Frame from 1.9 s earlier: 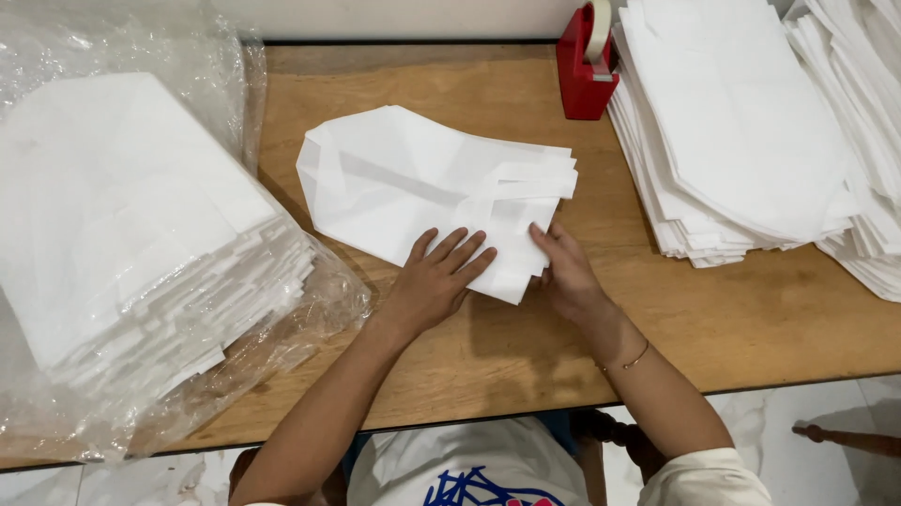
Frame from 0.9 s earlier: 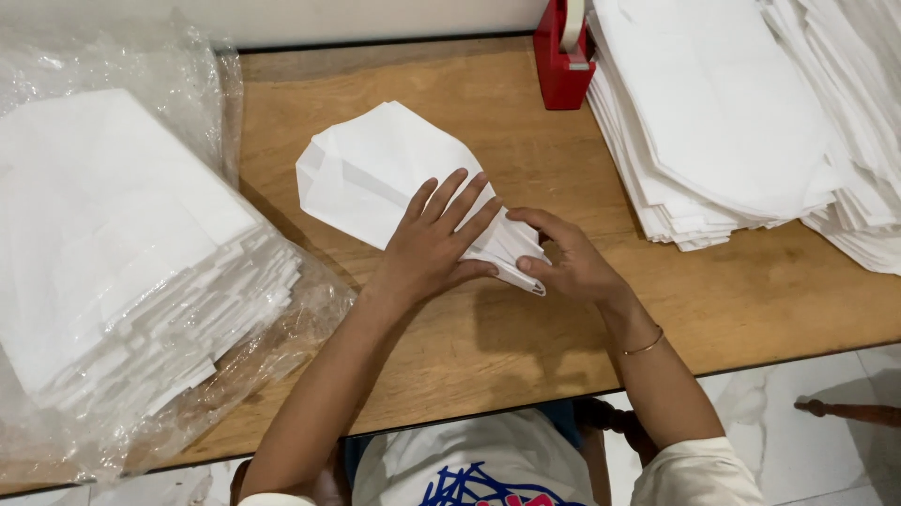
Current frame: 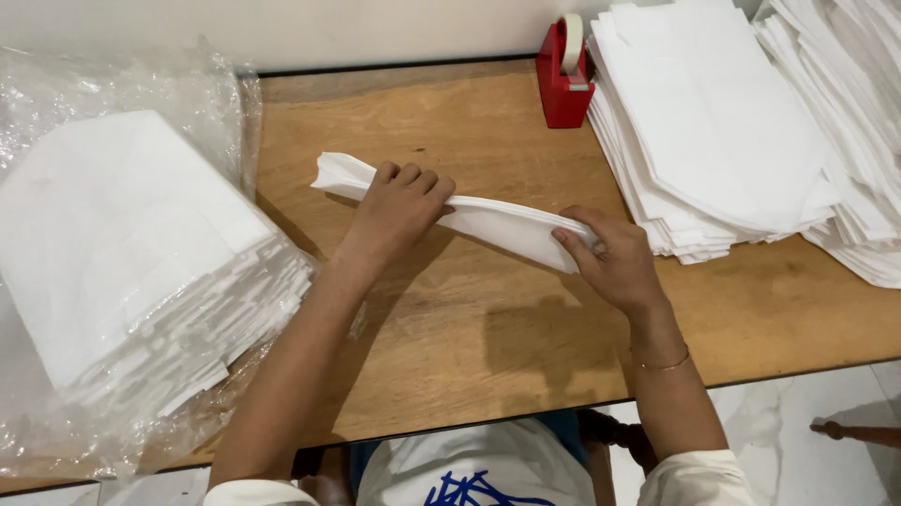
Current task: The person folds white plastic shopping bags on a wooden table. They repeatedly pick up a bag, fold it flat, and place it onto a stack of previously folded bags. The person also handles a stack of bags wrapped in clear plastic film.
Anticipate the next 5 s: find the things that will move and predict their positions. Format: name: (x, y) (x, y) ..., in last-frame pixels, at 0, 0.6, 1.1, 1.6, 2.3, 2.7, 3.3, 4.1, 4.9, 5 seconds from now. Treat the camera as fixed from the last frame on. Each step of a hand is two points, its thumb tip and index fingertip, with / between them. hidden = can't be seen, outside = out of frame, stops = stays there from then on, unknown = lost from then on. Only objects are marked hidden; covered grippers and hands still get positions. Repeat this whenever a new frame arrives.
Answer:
white tote bag bunch: (462, 215) (420, 228) (402, 299) (329, 391) (280, 390) (308, 384) (272, 350) (230, 349) (204, 323) (203, 326)
left hand: (447, 208)/(436, 199) (373, 200)/(365, 201) (231, 404)/(206, 337) (72, 250)/(66, 282) (117, 327)/(128, 326) (129, 364)/(142, 340) (178, 369)/(166, 343) (179, 447)/(122, 456) (154, 439)/(113, 438) (146, 436)/(111, 437)
right hand: (561, 234)/(560, 214) (521, 262)/(506, 241) (469, 332)/(448, 287) (427, 436)/(375, 384) (290, 410)/(234, 331) (324, 317)/(313, 270) (282, 268)/(287, 242) (335, 348)/(327, 274) (417, 347)/(378, 289) (410, 381)/(366, 327)

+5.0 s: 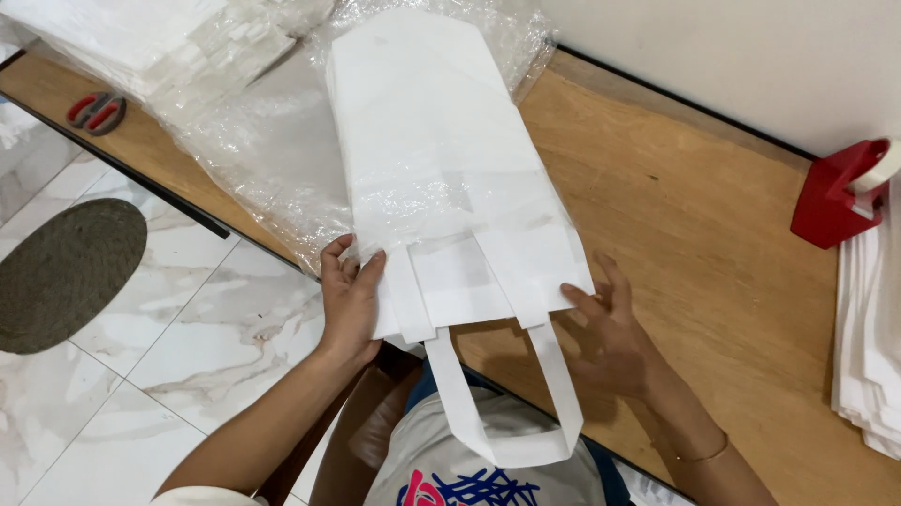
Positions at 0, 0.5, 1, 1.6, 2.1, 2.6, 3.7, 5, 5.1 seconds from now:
white tote bag bunch: (458, 204) (453, 189) (453, 185) (453, 173) (454, 163) (449, 151) (438, 135) (426, 100) (425, 98)
left hand: (383, 254)/(354, 239) (376, 242)/(351, 229) (430, 213)/(432, 208) (458, 296)/(481, 281) (442, 275)/(464, 264) (470, 289)/(458, 232) (439, 245)/(442, 235) (437, 239)/(448, 225) (436, 233)/(446, 228)
right hand: (559, 354)/(563, 287) (519, 276)/(575, 237) (523, 256)/(567, 239) (546, 229)/(557, 228) (524, 260)/(511, 251) (504, 242)/(507, 218) (476, 231)/(474, 223) (442, 252)/(435, 186) (438, 250)/(433, 189)

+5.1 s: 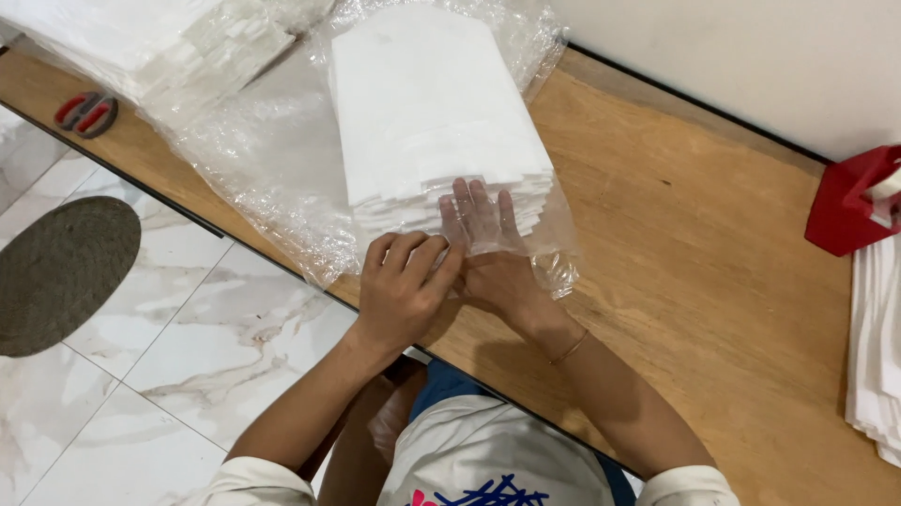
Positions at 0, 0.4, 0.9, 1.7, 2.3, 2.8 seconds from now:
plastic-wrapped stack of white bags: (436, 131) (436, 131) (436, 131) (437, 130) (459, 115) (708, 195)
left hand: (448, 253)/(459, 247) (436, 262)/(456, 246) (313, 194)/(296, 166) (363, 102)/(343, 123) (381, 115)/(342, 93) (626, 159)/(592, 122)
right hand: (446, 263)/(442, 201) (444, 269)/(460, 203) (591, 262)/(582, 258) (529, 106)/(498, 126) (555, 132)/(549, 89) (806, 252)/(801, 207)

